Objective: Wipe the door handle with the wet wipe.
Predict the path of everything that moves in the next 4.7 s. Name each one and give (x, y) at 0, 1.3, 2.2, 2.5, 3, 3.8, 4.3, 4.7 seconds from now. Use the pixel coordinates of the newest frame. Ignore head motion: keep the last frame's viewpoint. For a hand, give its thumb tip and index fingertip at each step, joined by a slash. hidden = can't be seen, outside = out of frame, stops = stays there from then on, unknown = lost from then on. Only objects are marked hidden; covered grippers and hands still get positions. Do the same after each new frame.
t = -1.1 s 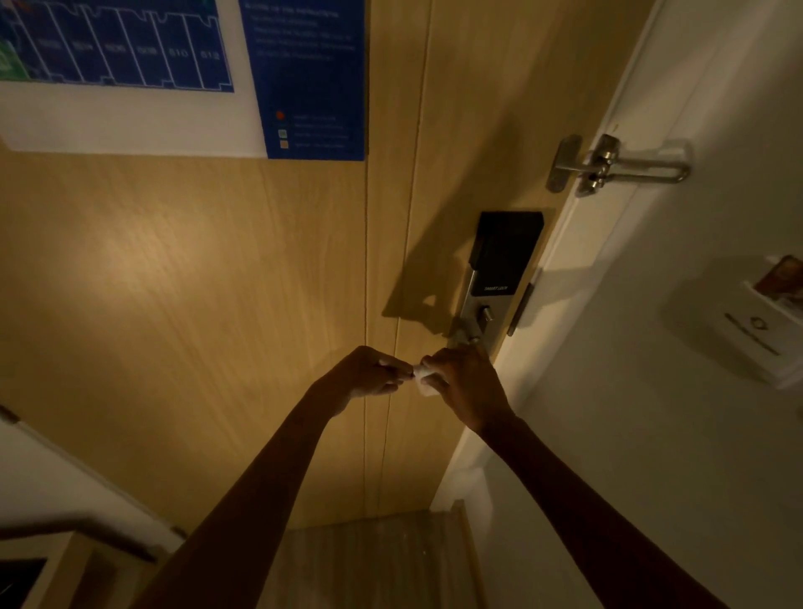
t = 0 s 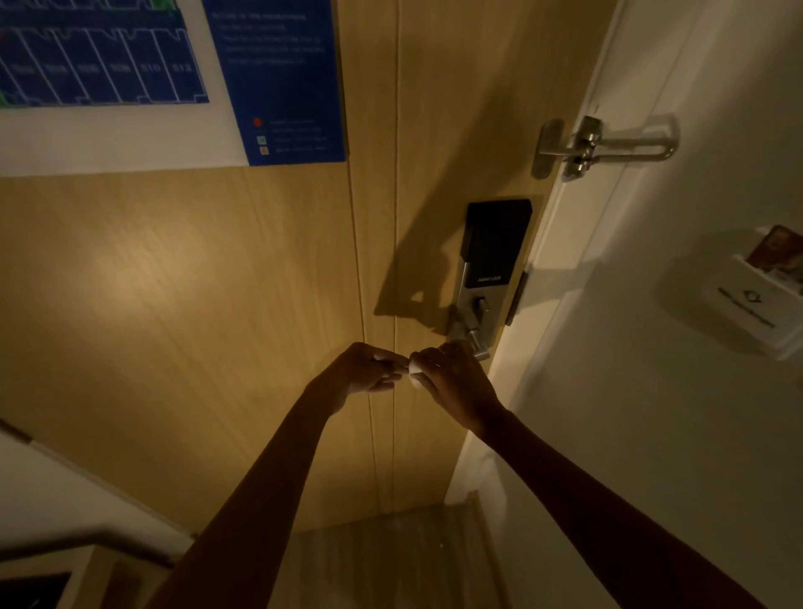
white wet wipe: (417, 372) (490, 376) (485, 352) (475, 346) (455, 356) (428, 366) (452, 361) (462, 361)
left hand: (394, 368)/(408, 365) (405, 366)/(408, 364) (405, 366)/(407, 365) (407, 369)/(412, 365) (408, 367)/(410, 363) (402, 346)/(410, 363) (394, 342)/(409, 365) (390, 339)/(411, 367)
right hand: (416, 375)/(417, 365) (488, 350)/(479, 355) (488, 352)/(483, 348) (483, 365)/(479, 346) (458, 373)/(453, 350) (431, 375)/(424, 358) (453, 368)/(452, 357) (465, 370)/(461, 354)

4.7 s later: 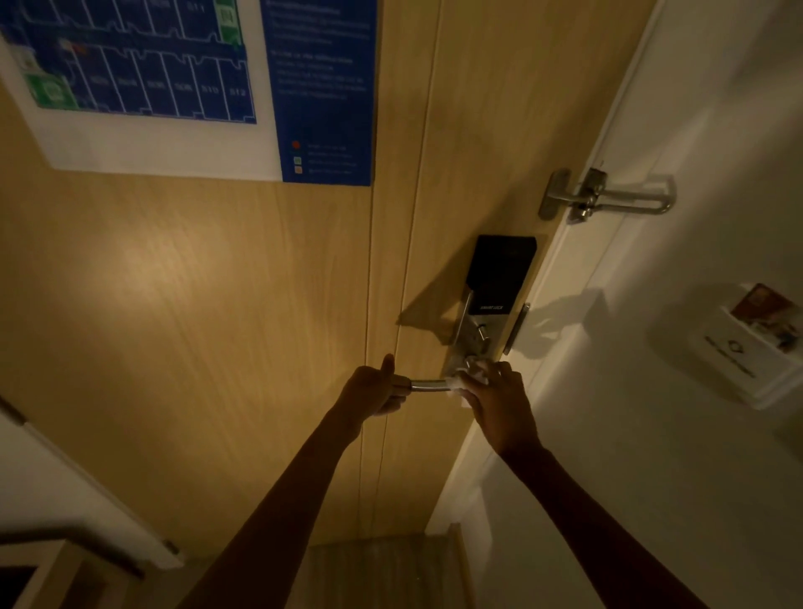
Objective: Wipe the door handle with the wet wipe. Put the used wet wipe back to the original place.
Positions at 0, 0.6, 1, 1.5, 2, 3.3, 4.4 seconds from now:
white wet wipe: (458, 384) (494, 399) (452, 452) (245, 602) outside outside outside
left hand: (392, 355)/(409, 385) (391, 377)/(408, 397) (378, 461)/(385, 472) (213, 605)/(194, 557) outside outside outside
right hand: (460, 394)/(458, 377) (500, 397)/(502, 392) (459, 434)/(456, 435) (258, 562)/(243, 559) outside outside outside

